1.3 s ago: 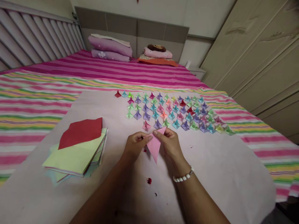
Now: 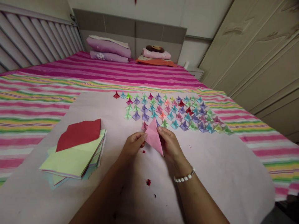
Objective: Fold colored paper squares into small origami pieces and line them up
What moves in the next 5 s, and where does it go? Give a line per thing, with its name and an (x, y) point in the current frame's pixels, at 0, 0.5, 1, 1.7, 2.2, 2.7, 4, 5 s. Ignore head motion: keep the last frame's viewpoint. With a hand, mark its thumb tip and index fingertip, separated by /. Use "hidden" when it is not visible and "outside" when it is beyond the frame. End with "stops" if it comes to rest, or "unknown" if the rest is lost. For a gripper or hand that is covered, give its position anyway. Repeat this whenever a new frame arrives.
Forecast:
pink origami paper: (154, 136) (154, 136) (152, 137) (153, 136) (149, 138) (144, 139) (144, 139) (141, 142)
left hand: (147, 134)/(146, 141) (147, 134)/(146, 140) (148, 134)/(146, 143) (148, 134)/(145, 142) (149, 135)/(148, 130) (146, 138)/(142, 127) (145, 141)/(142, 141) (146, 142)/(139, 142)
right hand: (158, 128)/(156, 136) (156, 130)/(155, 133) (156, 131)/(155, 133) (155, 134)/(154, 129) (150, 136)/(146, 134) (151, 141)/(142, 135) (152, 138)/(146, 136) (151, 139)/(144, 138)

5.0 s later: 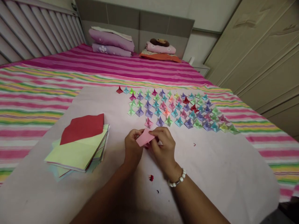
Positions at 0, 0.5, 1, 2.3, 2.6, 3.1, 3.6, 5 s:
pink origami paper: (145, 138) (149, 136) (151, 136) (142, 136) (144, 135) (149, 136) (148, 137) (150, 127)
left hand: (150, 138)/(143, 138) (148, 138)/(146, 142) (149, 138)/(147, 133) (145, 135)/(144, 128) (150, 133)/(146, 126) (144, 138)/(151, 128) (144, 138)/(146, 125) (150, 130)/(150, 130)
right hand: (155, 135)/(149, 134) (157, 134)/(151, 132) (153, 135)/(153, 129) (147, 140)/(147, 124) (154, 137)/(148, 130) (154, 136)/(153, 124) (155, 136)/(151, 132) (149, 134)/(153, 136)

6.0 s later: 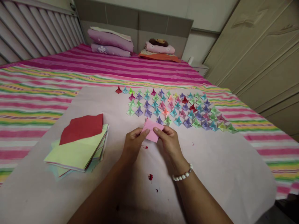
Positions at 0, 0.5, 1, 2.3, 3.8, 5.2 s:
left hand: (150, 130)/(149, 135) (153, 133)/(150, 138) (144, 126)/(145, 130) (148, 128)/(152, 132) (149, 131)/(149, 129) (149, 131)/(151, 132)
right hand: (154, 128)/(156, 130) (156, 128)/(158, 130) (148, 133)/(152, 139) (151, 132)/(151, 133) (152, 134)/(151, 137) (151, 132)/(154, 125)

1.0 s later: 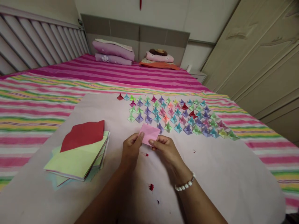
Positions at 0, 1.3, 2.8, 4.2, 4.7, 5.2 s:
pink origami paper: (149, 134) (151, 132) (149, 134) (151, 137) stops
left hand: (145, 132)/(146, 136) (149, 135)/(153, 138) (150, 138)/(149, 135) (149, 138)/(151, 139) (150, 136)/(150, 135) (155, 142)/(155, 146)
right hand: (149, 140)/(153, 146) (152, 139)/(152, 140) (153, 141)/(152, 144) (152, 139)/(155, 131) (156, 136)/(158, 135) (154, 139)/(156, 140)

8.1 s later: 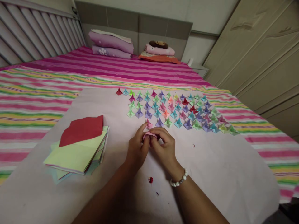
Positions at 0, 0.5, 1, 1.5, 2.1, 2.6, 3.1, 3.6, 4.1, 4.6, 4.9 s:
pink origami paper: (150, 134) (157, 134) (151, 131) (149, 130) (145, 136) (143, 135) (146, 135) (149, 129) (149, 129) (150, 130) (150, 131)
left hand: (148, 136)/(147, 124) (151, 138)/(152, 129) (151, 135)/(151, 134) (150, 132)/(147, 131) (145, 128)/(141, 124) (141, 127)/(138, 137) (144, 127)/(144, 135) (149, 133)/(145, 128) (149, 132)/(148, 129) stops
right hand: (154, 136)/(149, 133) (158, 133)/(157, 131) (158, 128)/(156, 134) (147, 135)/(151, 139) (144, 138)/(150, 147) (141, 141)/(147, 149) (143, 141)/(148, 142) (149, 134)/(152, 138) (150, 134)/(153, 123) (152, 133)/(153, 125) (152, 133)/(153, 129)

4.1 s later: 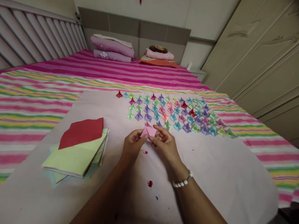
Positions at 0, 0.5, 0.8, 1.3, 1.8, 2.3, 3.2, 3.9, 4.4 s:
pink origami paper: (149, 132) (149, 133) (150, 134) stops
right hand: (150, 137)/(152, 126) (151, 135)/(153, 128) (152, 136)/(153, 131) (154, 136)/(153, 134) (155, 136)/(152, 135) (152, 136)/(155, 126) (153, 137)/(156, 124) (151, 136)/(152, 137) (154, 134)/(153, 135)

